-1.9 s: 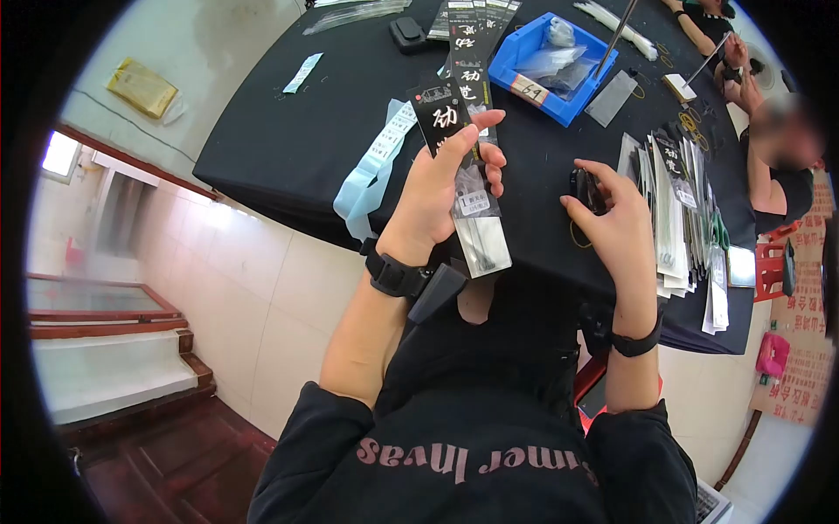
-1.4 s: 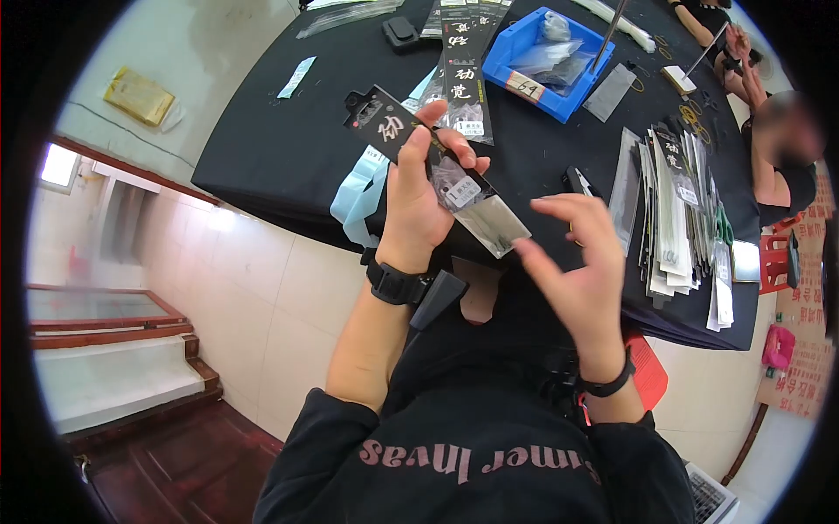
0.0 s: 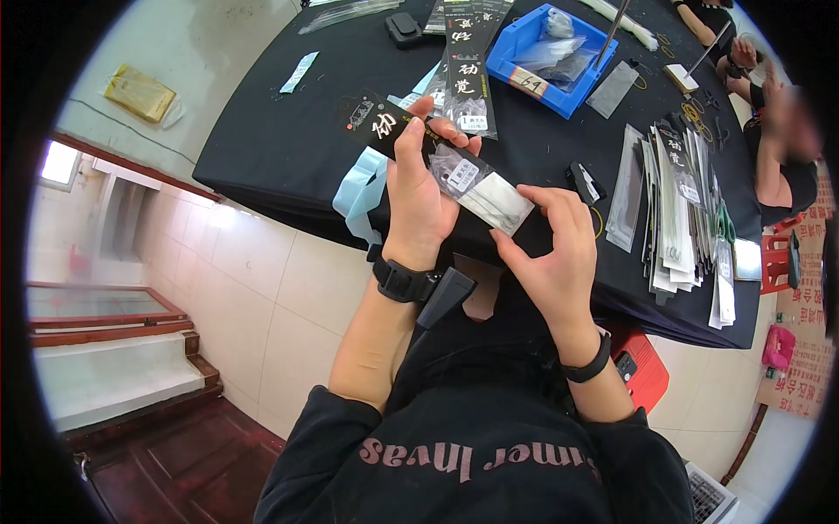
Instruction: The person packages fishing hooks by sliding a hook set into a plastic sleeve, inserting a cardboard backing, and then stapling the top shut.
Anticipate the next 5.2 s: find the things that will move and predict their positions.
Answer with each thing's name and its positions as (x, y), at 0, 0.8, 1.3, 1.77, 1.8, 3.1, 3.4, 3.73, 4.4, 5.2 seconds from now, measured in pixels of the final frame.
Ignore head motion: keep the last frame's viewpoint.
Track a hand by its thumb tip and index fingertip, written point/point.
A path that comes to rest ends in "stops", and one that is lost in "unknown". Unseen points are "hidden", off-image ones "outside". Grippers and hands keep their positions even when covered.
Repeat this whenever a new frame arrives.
hook package with black card: (443, 165) (441, 164) (454, 172) (476, 187) (477, 187) (688, 192) (679, 201) (682, 189) stops
left hand: (412, 120)/(428, 102) (410, 118)/(426, 102) (435, 123)/(474, 107) (498, 163)/(518, 123) (499, 164)/(518, 127) (481, 149)/(520, 145) (482, 151)/(520, 147) (483, 152)/(519, 147) (484, 152)/(521, 149) (464, 158)/(504, 154)
right hand: (508, 234)/(527, 196) (512, 237)/(530, 201) (518, 247)/(541, 198) (518, 147)/(515, 127) (508, 139)/(505, 126) (683, 140)/(688, 144) (678, 163)/(702, 156) (702, 163)/(712, 171) (621, 201)/(647, 209) (612, 119)/(620, 106)

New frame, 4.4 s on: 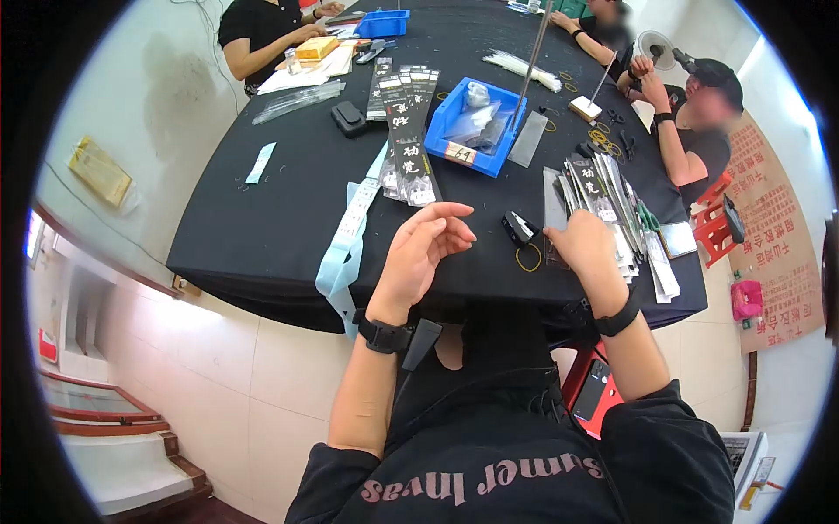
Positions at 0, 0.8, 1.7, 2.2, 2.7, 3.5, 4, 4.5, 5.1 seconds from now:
bunch of clear plastic sleeves: (300, 101) (300, 101) (307, 96) (302, 104) (298, 110) (307, 54) (367, 105) (516, 267) (508, 188)
left hand: (438, 218)/(466, 210) (428, 225)/(456, 216) (325, 104)/(324, 88) (315, 105)/(308, 87) (310, 112)/(300, 103) (330, 59)/(318, 57) (418, 9)/(411, 7) (521, 297)/(529, 307) (507, 223)/(506, 191)
right hand: (551, 230)/(573, 230) (530, 167)/(535, 153) (484, 292)/(474, 276) (486, 287)/(474, 269) (485, 286)/(475, 270) (479, 292)/(472, 281) (512, 271)/(485, 274) (524, 223)/(489, 227) (504, 195)/(498, 184)

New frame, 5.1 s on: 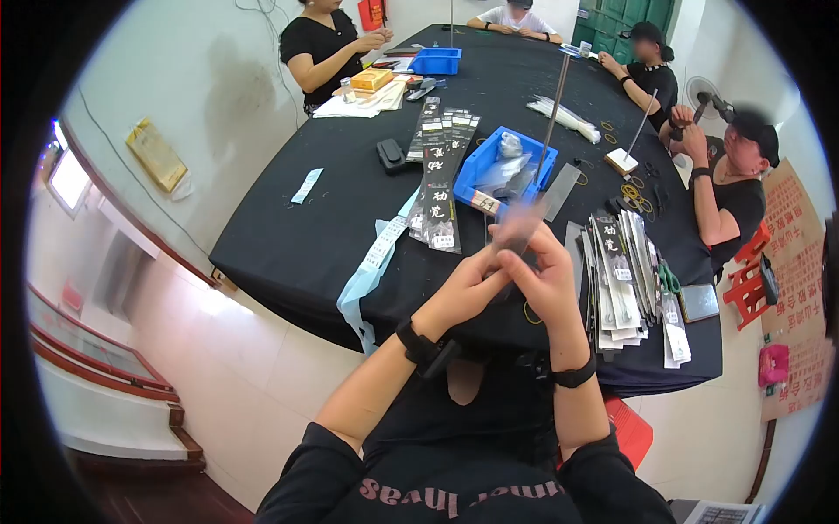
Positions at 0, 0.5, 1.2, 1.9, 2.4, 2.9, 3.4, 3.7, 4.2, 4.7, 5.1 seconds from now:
bunch of clear plastic sleeves: (515, 242) (506, 245) (504, 242) (502, 240) (497, 238) (496, 232) (495, 234) (500, 234) (507, 234) stops
left hand: (513, 275)/(518, 244) (496, 260)/(516, 262) (493, 265)/(499, 251) (496, 267)/(490, 242) (491, 259)/(486, 238) (488, 257)/(481, 235) (490, 259)/(483, 237) (474, 249)/(491, 240) (485, 254)/(493, 242) (489, 258)/(500, 249) (491, 259)/(500, 251)
right hand: (505, 250)/(501, 239) (509, 245)/(506, 237) (511, 246)/(509, 235) (519, 242)/(518, 230) (518, 244)/(517, 230) (525, 242)/(523, 234) (518, 244)/(512, 233) (520, 246)/(515, 240) (527, 243)/(526, 237) stops

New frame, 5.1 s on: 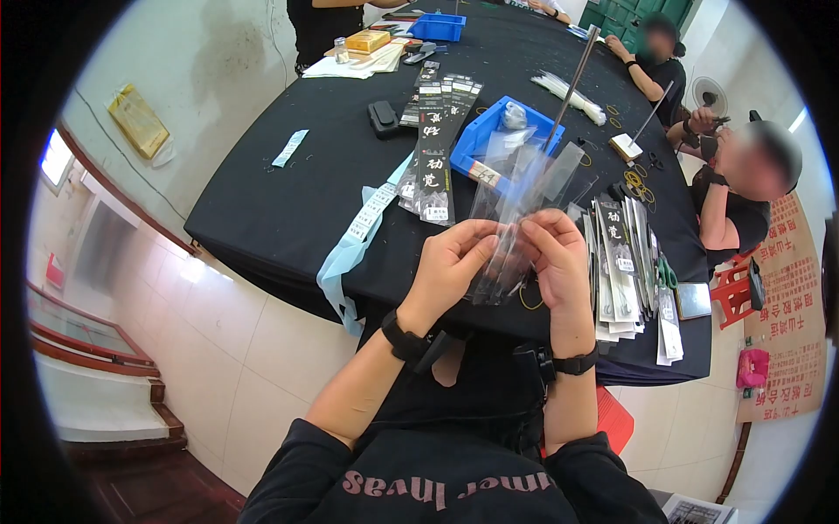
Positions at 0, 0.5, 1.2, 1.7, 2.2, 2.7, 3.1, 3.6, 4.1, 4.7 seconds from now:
bunch of clear plastic sleeves: (515, 216) (541, 215) (667, 314) (661, 308) (569, 198) (519, 229) (501, 215) stops
single clear plastic sleeve: hidden (494, 184) (579, 173) (568, 208) (571, 185) (571, 185) (571, 185) (571, 185) hidden hidden
left hand: (491, 237)/(501, 229) (482, 226)/(501, 221) (580, 187)/(571, 176) (599, 192)/(582, 190) (566, 289)/(577, 237) (517, 270)/(521, 251) (495, 243)/(514, 227) (491, 244)/(503, 230) (478, 235)/(497, 226) (481, 236)/(493, 227)
right hand: (530, 223)/(536, 220) (547, 229)/(552, 224) (663, 324)/(668, 320) (655, 321)/(660, 313) (576, 236)/(587, 200) (490, 241)/(526, 193) (502, 213)/(508, 204) (519, 215)/(516, 204) (526, 211)/(522, 202) (529, 212)/(524, 198)

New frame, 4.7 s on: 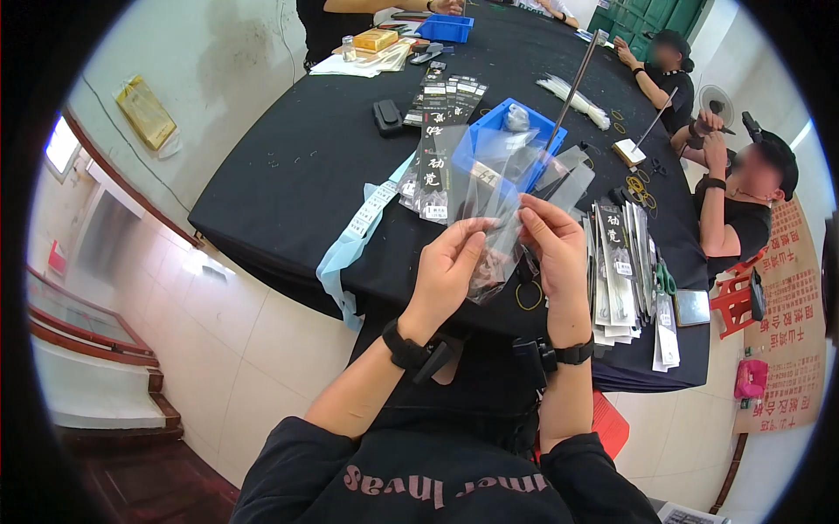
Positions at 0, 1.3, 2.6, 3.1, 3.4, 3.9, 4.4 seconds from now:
bunch of clear plastic sleeves: (498, 212) (507, 215) (505, 190) (511, 212) (507, 213) (490, 211) (457, 199)
left hand: (479, 235)/(491, 226) (480, 235)/(494, 229) (470, 243)/(481, 242) (478, 235)/(503, 234) (476, 235)/(504, 235) (502, 253)/(518, 235) (494, 252)/(501, 228)
right hand: (527, 213)/(522, 199) (530, 214)/(528, 202) (558, 212)/(552, 200) (536, 209)/(530, 198) (533, 209)/(527, 198) (515, 222)/(510, 201) (554, 226)/(557, 206)

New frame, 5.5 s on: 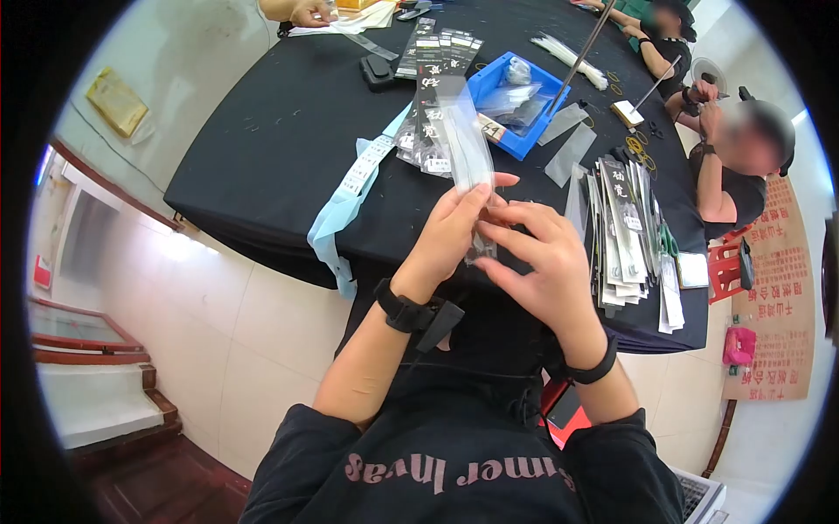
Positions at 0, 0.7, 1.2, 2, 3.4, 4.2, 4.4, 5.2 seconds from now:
bunch of clear plastic sleeves: (469, 168) (448, 152) (554, 177) (542, 190) (539, 163) (575, 193) (569, 191) (583, 180)
left hand: (478, 178)/(509, 181) (518, 210)/(511, 176) (518, 212)/(522, 173) (523, 218)/(546, 237) (546, 233)/(548, 184) (507, 205)/(520, 177) (510, 198)/(529, 181) (541, 244)/(533, 143)
right hand: (499, 248)/(498, 229) (549, 179)/(558, 185) (499, 204)/(530, 166) (541, 146)/(521, 147) (560, 167)/(557, 152) (566, 163)/(553, 141) (571, 160)/(554, 141) (572, 150)/(565, 120)

